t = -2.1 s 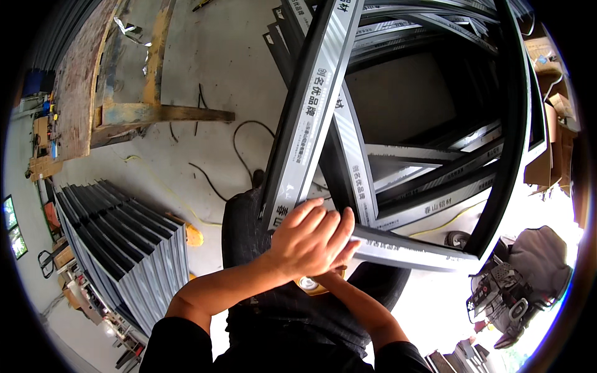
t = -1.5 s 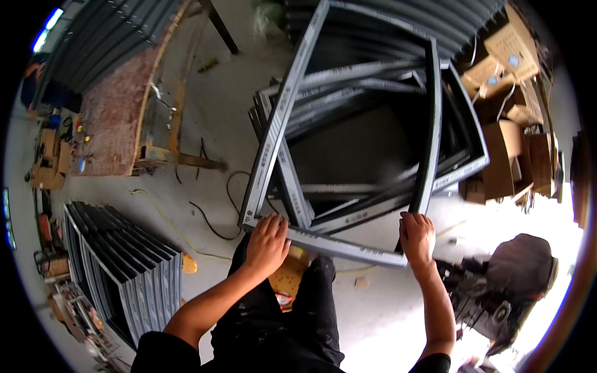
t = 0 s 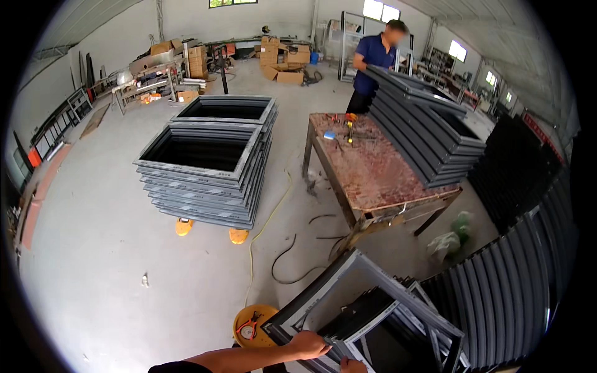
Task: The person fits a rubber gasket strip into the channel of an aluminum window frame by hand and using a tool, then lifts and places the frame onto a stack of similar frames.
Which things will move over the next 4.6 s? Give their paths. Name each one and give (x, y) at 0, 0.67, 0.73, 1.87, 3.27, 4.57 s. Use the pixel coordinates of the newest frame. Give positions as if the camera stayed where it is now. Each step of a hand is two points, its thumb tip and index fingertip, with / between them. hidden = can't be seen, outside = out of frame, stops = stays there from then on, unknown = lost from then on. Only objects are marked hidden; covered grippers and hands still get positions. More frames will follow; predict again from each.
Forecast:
grey aluminum window frame: (364, 322) (280, 325) (268, 329) (106, 261) (151, 107) (199, 124)
left hand: (331, 349)/(314, 349) (219, 307)/(215, 306) (181, 293)/(182, 292) (126, 267)/(127, 268) (148, 105)/(146, 103) (181, 109)/(188, 105)
right hand: (342, 366)/(345, 368) outside outside (137, 275)/(149, 280) (178, 92)/(188, 103) (237, 166)/(254, 170)

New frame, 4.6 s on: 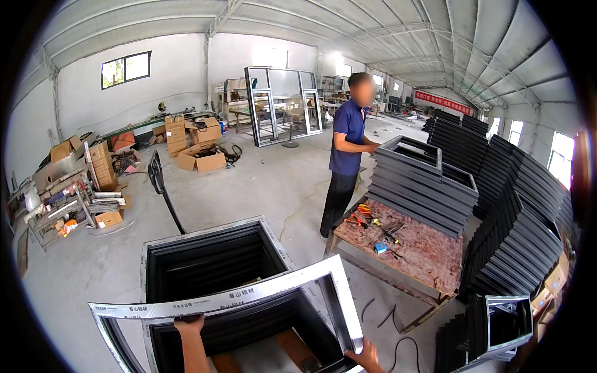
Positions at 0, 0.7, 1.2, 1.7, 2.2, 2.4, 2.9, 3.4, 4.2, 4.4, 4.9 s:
grey aluminum window frame: (238, 331) (237, 340) (243, 352) (239, 347) (242, 339) (245, 332) (245, 333) (253, 339) (266, 322) stops
left hand: (176, 313)/(181, 301) (179, 310)/(191, 297) (209, 334)/(220, 337) outside outside outside outside outside outside outside outside
right hand: (350, 349)/(368, 337) (351, 353)/(365, 343) (350, 348)/(361, 339) stops

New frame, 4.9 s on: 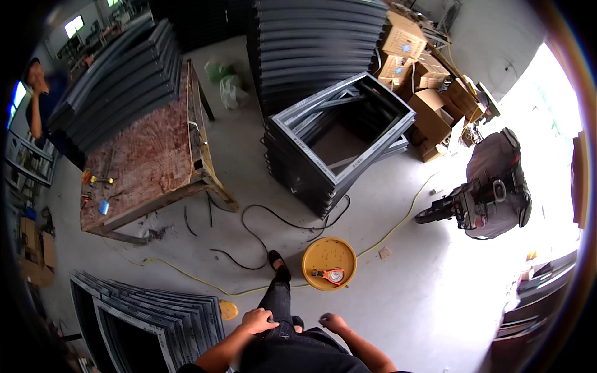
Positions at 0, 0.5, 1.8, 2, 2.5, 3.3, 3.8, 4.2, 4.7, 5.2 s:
orange-handled cutting pliers: (327, 275) (327, 275) (326, 285) (327, 281) (317, 231) hidden hidden hidden hidden (373, 221)
long black rubber gasket strip: (254, 206) (254, 206) (254, 206) (254, 206) (254, 206) (254, 206) (254, 206) (254, 206) (298, 233) (328, 219)
left hand: (276, 325)/(269, 320) (275, 290)/(270, 291) (325, 264)/(322, 271) (302, 240)/(304, 246) (276, 213)/(277, 217) (263, 231)/(259, 231) (268, 222)/(260, 222) (265, 222)/(257, 221) (325, 248)/(321, 246) (353, 226)/(353, 221)
right hand: (318, 322)/(321, 320) (325, 300)/(328, 302) (330, 286)/(327, 285) (330, 282)/(330, 280) (314, 238)/(313, 235) (313, 224)/(312, 218) (311, 225)/(309, 221) (317, 229)/(315, 226) (335, 232)/(335, 230) (370, 225)/(370, 225)

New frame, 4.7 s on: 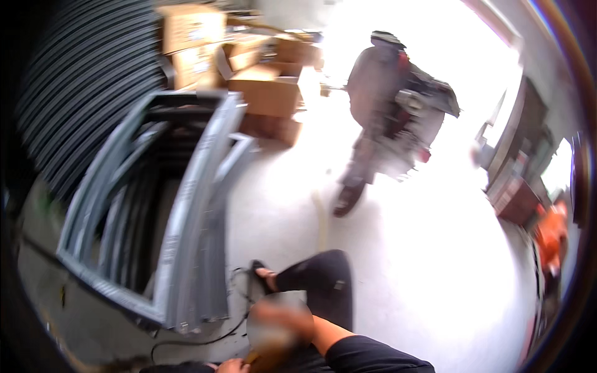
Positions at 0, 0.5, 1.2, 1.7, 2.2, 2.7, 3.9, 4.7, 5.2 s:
grey aluminum window frame: (149, 200) (149, 200) (149, 200) (149, 200) (149, 200) (132, 195) (120, 240) stops
orange-handled cutting pliers: hidden (277, 331) (341, 324) (298, 349) (208, 317) (142, 293) outside outside (222, 364)
long black rubber gasket strip: (219, 338) (230, 311) (279, 265) (254, 311) (210, 332) (197, 328) (189, 306) (215, 319) (229, 328)
left hand: (249, 367)/(243, 363) (250, 338)/(245, 327) (296, 347)/(300, 352) (233, 351)/(246, 351) outside outside (164, 368)/(175, 364) (187, 366)/(188, 358) (192, 369)/(191, 365)
right hand: (250, 323)/(248, 318) (268, 339)/(270, 336) (333, 303)/(320, 307) (299, 339)/(281, 334) (216, 344)/(199, 323) (156, 306)/(150, 287) outside outside (223, 367)/(210, 358)

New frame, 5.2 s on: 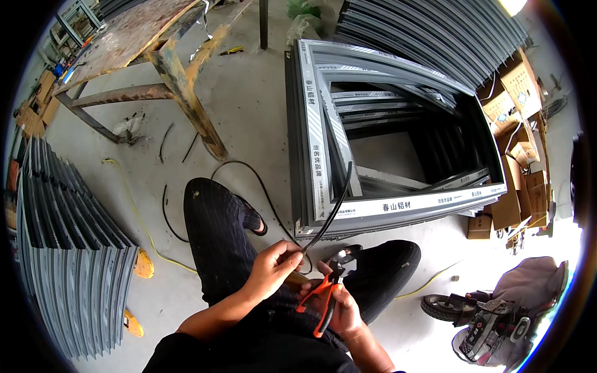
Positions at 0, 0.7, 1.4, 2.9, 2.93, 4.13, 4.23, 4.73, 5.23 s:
orange-handled cutting pliers: (328, 287) (316, 280) (309, 279) (351, 324) stops
long black rubber gasket strip: (308, 247) (302, 262) (298, 263) (292, 244) (293, 244) (296, 246) stops
left hand: (300, 257)/(302, 252) (296, 269)/(295, 263) (290, 270)/(287, 265) (290, 229)/(288, 224) (292, 228)/(289, 222) (295, 228)/(293, 230) (295, 222)/(293, 226) (289, 159)/(287, 162) (292, 150)/(284, 153)
right hand: (334, 293)/(319, 268) (309, 287)/(318, 267) (309, 285)/(316, 273) (299, 276)/(301, 273) (301, 275)/(302, 273) (302, 275)/(302, 272) (305, 274)/(304, 271) stops

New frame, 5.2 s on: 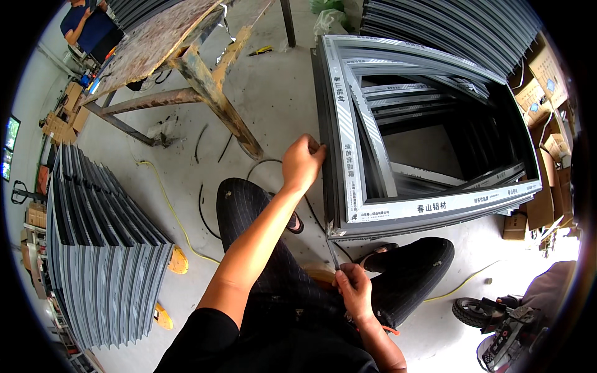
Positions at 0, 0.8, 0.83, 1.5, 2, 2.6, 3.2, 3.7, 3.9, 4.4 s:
left hand: (323, 148)/(315, 152) (325, 146)/(326, 153) (324, 147)/(326, 153) (326, 162)/(333, 167) (329, 179)/(333, 186) (332, 198)/(335, 208) (334, 208)/(336, 215) (328, 210)/(334, 217) (332, 207)/(335, 214) (333, 219)/(335, 225)

